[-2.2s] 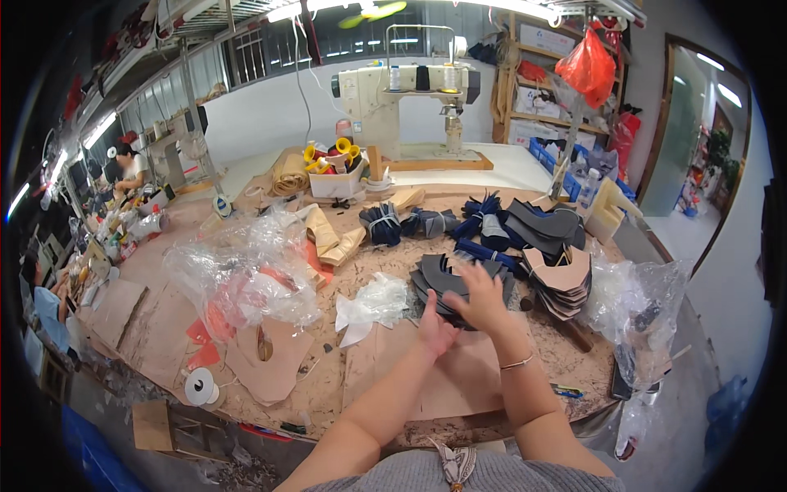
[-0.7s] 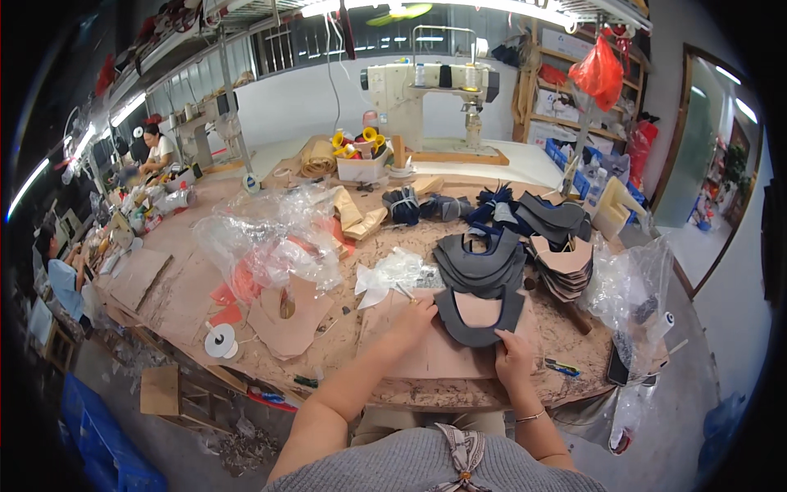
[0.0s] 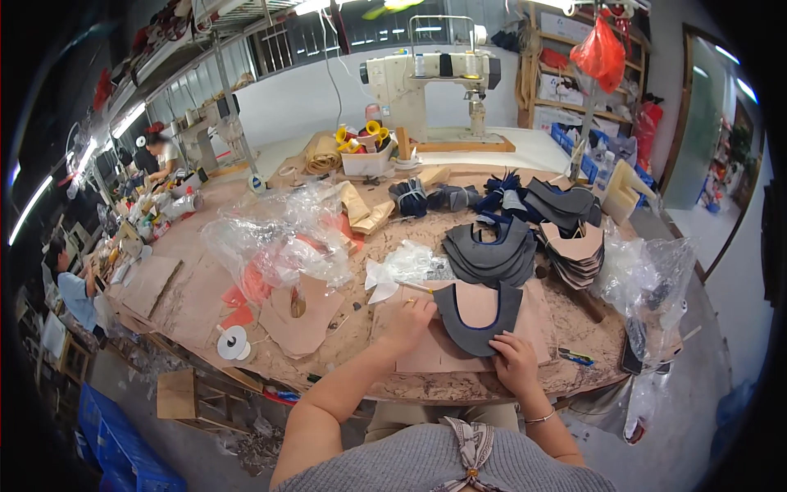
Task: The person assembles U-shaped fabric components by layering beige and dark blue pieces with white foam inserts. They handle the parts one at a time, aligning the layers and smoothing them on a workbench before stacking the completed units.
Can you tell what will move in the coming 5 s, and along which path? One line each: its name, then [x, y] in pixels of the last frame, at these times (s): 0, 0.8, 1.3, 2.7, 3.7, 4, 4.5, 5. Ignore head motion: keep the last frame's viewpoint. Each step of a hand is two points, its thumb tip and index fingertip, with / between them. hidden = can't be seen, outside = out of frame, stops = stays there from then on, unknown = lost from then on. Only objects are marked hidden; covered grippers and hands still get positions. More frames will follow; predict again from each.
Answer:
stack of white foam inserts: [398, 271] [401, 268] [421, 244] [437, 279] [446, 274] [447, 274] [445, 268] [446, 267]
left hand: [427, 311]/[430, 305] [367, 282]/[355, 272] [397, 278]/[396, 265] [440, 306]/[443, 295] [439, 302]/[440, 290] [437, 300]/[436, 295] [440, 299]/[436, 281] [427, 283]/[425, 274]
right hand: [497, 355]/[493, 343] [480, 365]/[489, 348] [475, 318]/[483, 301] [450, 303]/[452, 294] [461, 294]/[456, 292] [459, 296]/[455, 294] [448, 300]/[447, 298] [481, 287]/[478, 286]

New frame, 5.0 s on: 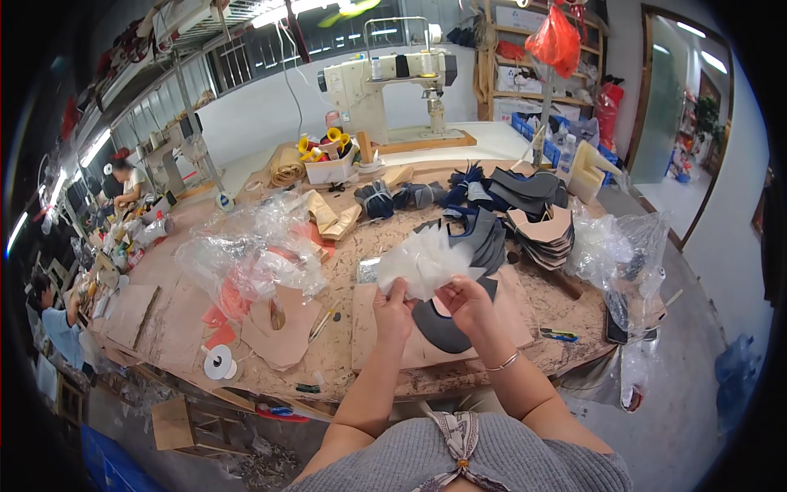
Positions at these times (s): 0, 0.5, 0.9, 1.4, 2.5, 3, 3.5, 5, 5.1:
stack of white foam inserts: [419, 263] [401, 248] [387, 272] stops
single white foam insert: [455, 267] [507, 250] [510, 299] [466, 320] [453, 333] [437, 330] [452, 339] stops
stack of beige U-shaped pieces: [279, 335] [279, 335] [279, 335] [279, 335] [279, 335] [279, 335] [280, 334] [359, 282] [369, 277]
left hand: [402, 280]/[399, 272] [366, 251]/[363, 244] [411, 294]/[394, 267] [443, 325]/[445, 304] [445, 344]/[436, 317] [472, 374]/[459, 337] [283, 345]/[241, 338] [363, 290]/[350, 275] [362, 291]/[352, 279]
right hand: [455, 278]/[452, 278] [538, 256]/[533, 257] [519, 297]/[518, 296] [469, 327]/[482, 299] [462, 342]/[473, 310] [469, 343]/[469, 318] [463, 352]/[466, 329] [381, 318]/[377, 280] [398, 287]/[392, 267]

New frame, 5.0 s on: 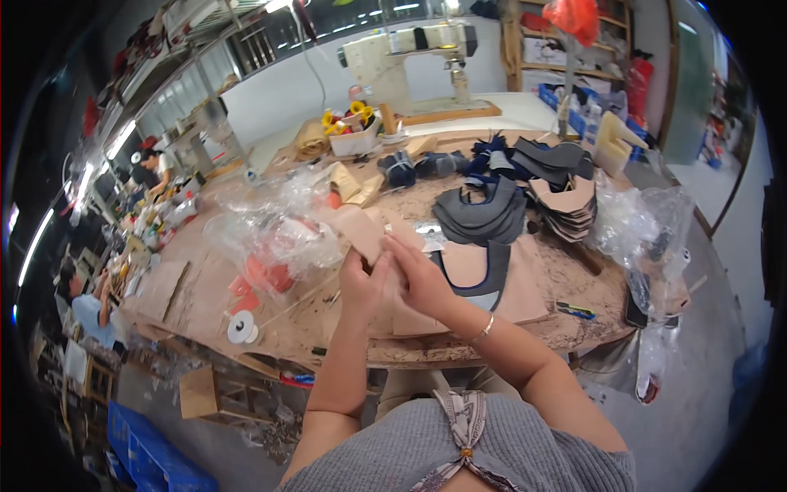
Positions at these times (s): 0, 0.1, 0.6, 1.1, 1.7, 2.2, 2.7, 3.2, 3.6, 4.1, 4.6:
stack of beige U-shaped pieces: [374, 242] [385, 238] [543, 196] [584, 261] [577, 267] stops
single beige U-shaped piece: hidden hidden hidden [571, 258] [562, 287] [510, 319] [475, 323] [462, 294] [464, 294] [464, 306] [466, 313]
left hand: [381, 252]/[370, 238] [381, 253]/[373, 241] [318, 289]/[297, 270] [494, 345]/[494, 300] [505, 336]/[504, 305] [487, 336]/[491, 327] [467, 322]/[467, 299] [449, 299]/[442, 283] [451, 300]/[442, 287] [453, 316]/[440, 300] [438, 279]/[436, 252]
right hand: [398, 280]/[394, 242] [416, 250]/[411, 231] [570, 226]/[566, 220] [576, 280]/[594, 266] [582, 277]/[581, 264] [527, 296]/[524, 282] [502, 314]/[510, 285] [482, 302]/[495, 267] [485, 304]/[494, 268] [488, 316]/[494, 275] [492, 326]/[497, 283]

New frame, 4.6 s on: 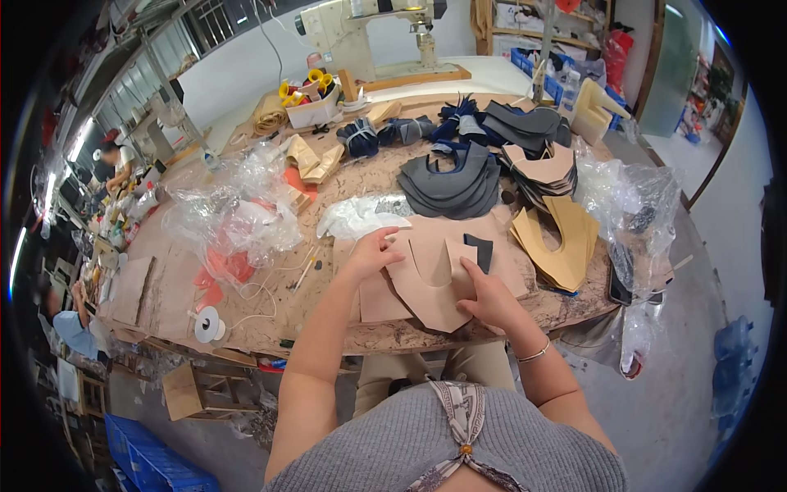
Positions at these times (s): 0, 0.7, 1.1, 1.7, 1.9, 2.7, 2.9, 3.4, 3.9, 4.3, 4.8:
single beige U-shaped piece: [434, 293] [436, 289] [440, 277] [430, 274] [428, 278] [432, 275] [439, 274] [437, 277] [431, 262] [437, 267] [437, 267]
left hand: [401, 258]/[397, 229] [409, 260]/[407, 228] [422, 293]/[414, 256] [407, 282]/[405, 268] [398, 271]/[398, 258] [394, 255]/[387, 236] [412, 274]/[407, 249] [424, 232]/[401, 203] [469, 318]/[436, 268] [471, 326]/[454, 273] [466, 327]/[451, 279]
right hand: [463, 306]/[465, 260] [463, 300]/[471, 254] [437, 276]/[438, 268] [421, 305]/[420, 290] [420, 320]/[415, 304] [411, 327]/[413, 307] [415, 326]/[415, 307] [416, 332]/[414, 309] [462, 269]/[476, 240] [470, 278]/[486, 236] [469, 288]/[485, 241]

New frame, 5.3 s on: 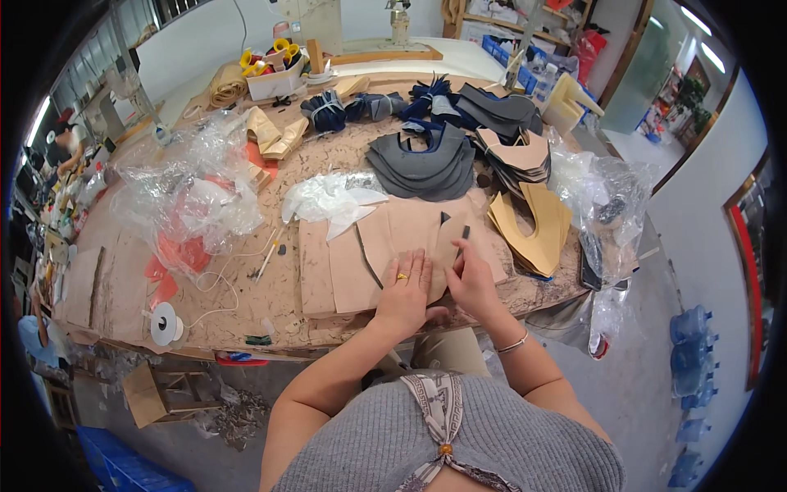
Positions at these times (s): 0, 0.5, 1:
left hand: [442, 311]/[426, 259] [442, 316]/[437, 267] [458, 318]/[448, 269]
right hand: [445, 272]/[448, 247] [453, 273]/[459, 242] [456, 226]/[468, 194]

